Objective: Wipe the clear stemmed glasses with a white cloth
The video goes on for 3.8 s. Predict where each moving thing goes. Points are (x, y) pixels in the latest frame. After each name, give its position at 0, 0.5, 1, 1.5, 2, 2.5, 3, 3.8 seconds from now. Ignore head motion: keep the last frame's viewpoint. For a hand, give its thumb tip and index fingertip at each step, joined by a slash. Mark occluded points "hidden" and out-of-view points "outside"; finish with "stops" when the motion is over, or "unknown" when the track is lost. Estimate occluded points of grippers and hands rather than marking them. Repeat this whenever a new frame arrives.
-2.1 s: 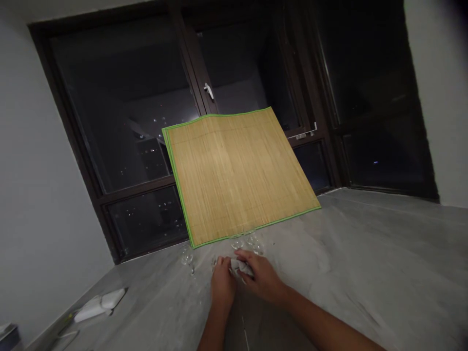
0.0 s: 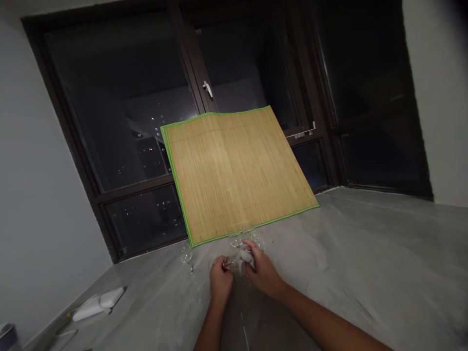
white cloth: (245, 258) (247, 258) (244, 264) (244, 266) (243, 261) (245, 258) (251, 253) (286, 229)
left hand: (229, 268)/(232, 267) (232, 270)/(235, 268) (228, 270)/(233, 268) (231, 280)/(235, 271) (232, 276)/(235, 269) (234, 270)/(235, 265) (240, 260)/(242, 255) (247, 261)/(247, 261)
right hand: (249, 266)/(242, 243) (249, 262)/(243, 246) (249, 268)/(240, 248) (251, 269)/(241, 243) (247, 267)/(239, 243) (247, 267)/(240, 245) (248, 258)/(248, 240) (280, 230)/(291, 219)

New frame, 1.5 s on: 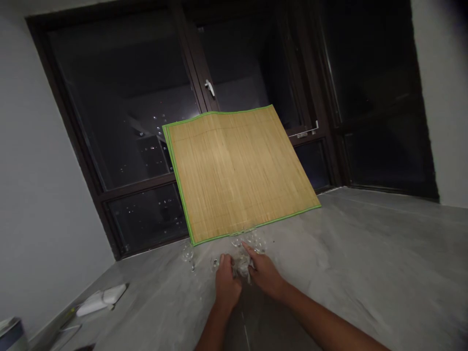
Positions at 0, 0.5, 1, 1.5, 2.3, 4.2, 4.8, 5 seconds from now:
white cloth: (245, 264) (244, 259) (246, 256) (252, 251) (287, 228) hidden (244, 263) (243, 259)
clear stemmed glass: (238, 264) (237, 263) (236, 260) (235, 252) (240, 259) (242, 253) stops
clear stemmed glass: (189, 256) (189, 256) (189, 256) (189, 256) (189, 256) (190, 258) (229, 259) (232, 260)
left hand: (232, 278)/(236, 269) (233, 274)/(236, 267) (235, 268)/(236, 264) (241, 258)/(243, 253) (248, 259)/(248, 259) (196, 262)/(190, 258) (228, 261)/(228, 251) (234, 268)/(237, 259)
right hand: (252, 267)/(242, 242) (247, 265)/(240, 241) (248, 265)/(241, 243) (249, 256)/(249, 238) (281, 228)/(292, 218) unknown

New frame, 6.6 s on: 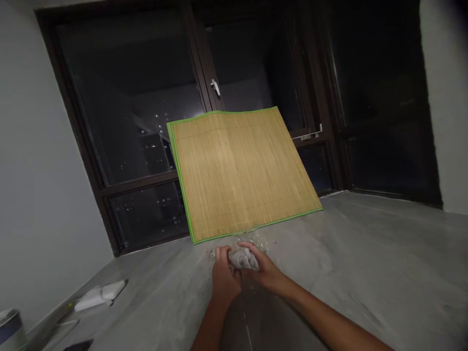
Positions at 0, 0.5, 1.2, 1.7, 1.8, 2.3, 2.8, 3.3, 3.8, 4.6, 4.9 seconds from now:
white cloth: (244, 258) (259, 247) (287, 232) (285, 233) (285, 234) (286, 234) (285, 234) stops
clear stemmed glass: (244, 252) (244, 252) (244, 252) (244, 252) (244, 252) (244, 252) (244, 252) (246, 249) (240, 249) (238, 251) (231, 255)
clear stemmed glass: (233, 256) (238, 258) (244, 258) (246, 261) (246, 262) (251, 263) (251, 263) (248, 258) (243, 261) (240, 266) (233, 272)
clear stemmed glass: (240, 242) (240, 242) (240, 242) (240, 242) (240, 242) (240, 242) (240, 242) (240, 242) (236, 243) (235, 246) (228, 249)
left hand: (235, 272)/(234, 250) (247, 262)/(239, 244) (247, 267)/(246, 251) (246, 270)/(247, 255) (248, 270)/(248, 254) (238, 273)/(241, 264) (260, 287)/(255, 260) (257, 276)/(256, 258) (251, 280)/(251, 262) (252, 288)/(252, 267) (241, 290)/(245, 270)
right hand: (243, 273)/(238, 246) (254, 249)/(254, 233) (286, 227)/(291, 221) (284, 230)/(288, 225) (283, 230)/(288, 225) (285, 230)/(289, 225) (286, 231)/(288, 226) (284, 232)/(285, 227) stops

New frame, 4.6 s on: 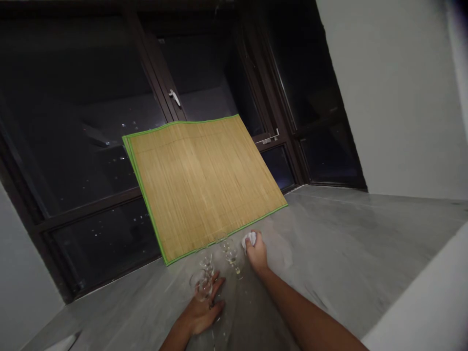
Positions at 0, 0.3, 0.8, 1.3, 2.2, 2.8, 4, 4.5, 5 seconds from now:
clear stemmed glass: (206, 267) (199, 273) (166, 287) (155, 300) (150, 299) (146, 302) (139, 309) stops
clear stemmed glass: (201, 287) (195, 295) (162, 306) (145, 321) (143, 318) (135, 328) (126, 338) stops
clear stemmed glass: (207, 260) (201, 265) (169, 276) (166, 282) (154, 286) stops
left hand: (222, 303)/(223, 280) (212, 309)/(216, 285) (181, 311)/(185, 291) (168, 326)/(172, 304) (167, 322)/(170, 299) (161, 333)/(164, 308) (150, 348)/(154, 318) outside/(134, 345) outside/(205, 344)

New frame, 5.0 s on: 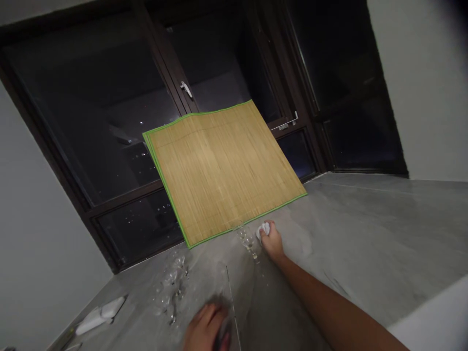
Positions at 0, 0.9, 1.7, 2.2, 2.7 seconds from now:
clear stemmed glass: (242, 235) (239, 241) (201, 255) stops
clear stemmed glass: (249, 246) (244, 253) (203, 266) (202, 268) (198, 268)
left hand: (225, 335)/(227, 315) (253, 260)/(250, 250) (214, 277)/(212, 261) (212, 275)/(211, 265) (209, 273)/(206, 268)

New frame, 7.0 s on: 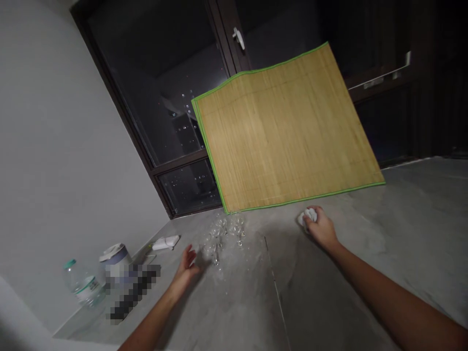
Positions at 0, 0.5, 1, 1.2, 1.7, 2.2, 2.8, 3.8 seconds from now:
white cloth: (309, 215) (303, 216) (279, 232) (273, 228) (284, 221) (281, 224) (278, 237) (288, 217)
clear stemmed glass: (239, 233) (235, 244) (264, 228) (261, 226) (271, 230) (270, 230) (272, 237) (264, 224)
left hand: (199, 267)/(194, 246) (243, 252)/(240, 246) (263, 234)/(257, 220) (265, 232)/(253, 218) (276, 237)/(263, 223) (278, 236)/(263, 223) (284, 242)/(275, 233) (269, 226)/(259, 222)
right hand: (306, 215)/(307, 209) (302, 215)/(302, 209) (280, 233)/(277, 218) (274, 237)/(274, 215) (287, 229)/(284, 203) (282, 230)/(276, 210) (279, 236)/(269, 218) (285, 216)/(291, 204)

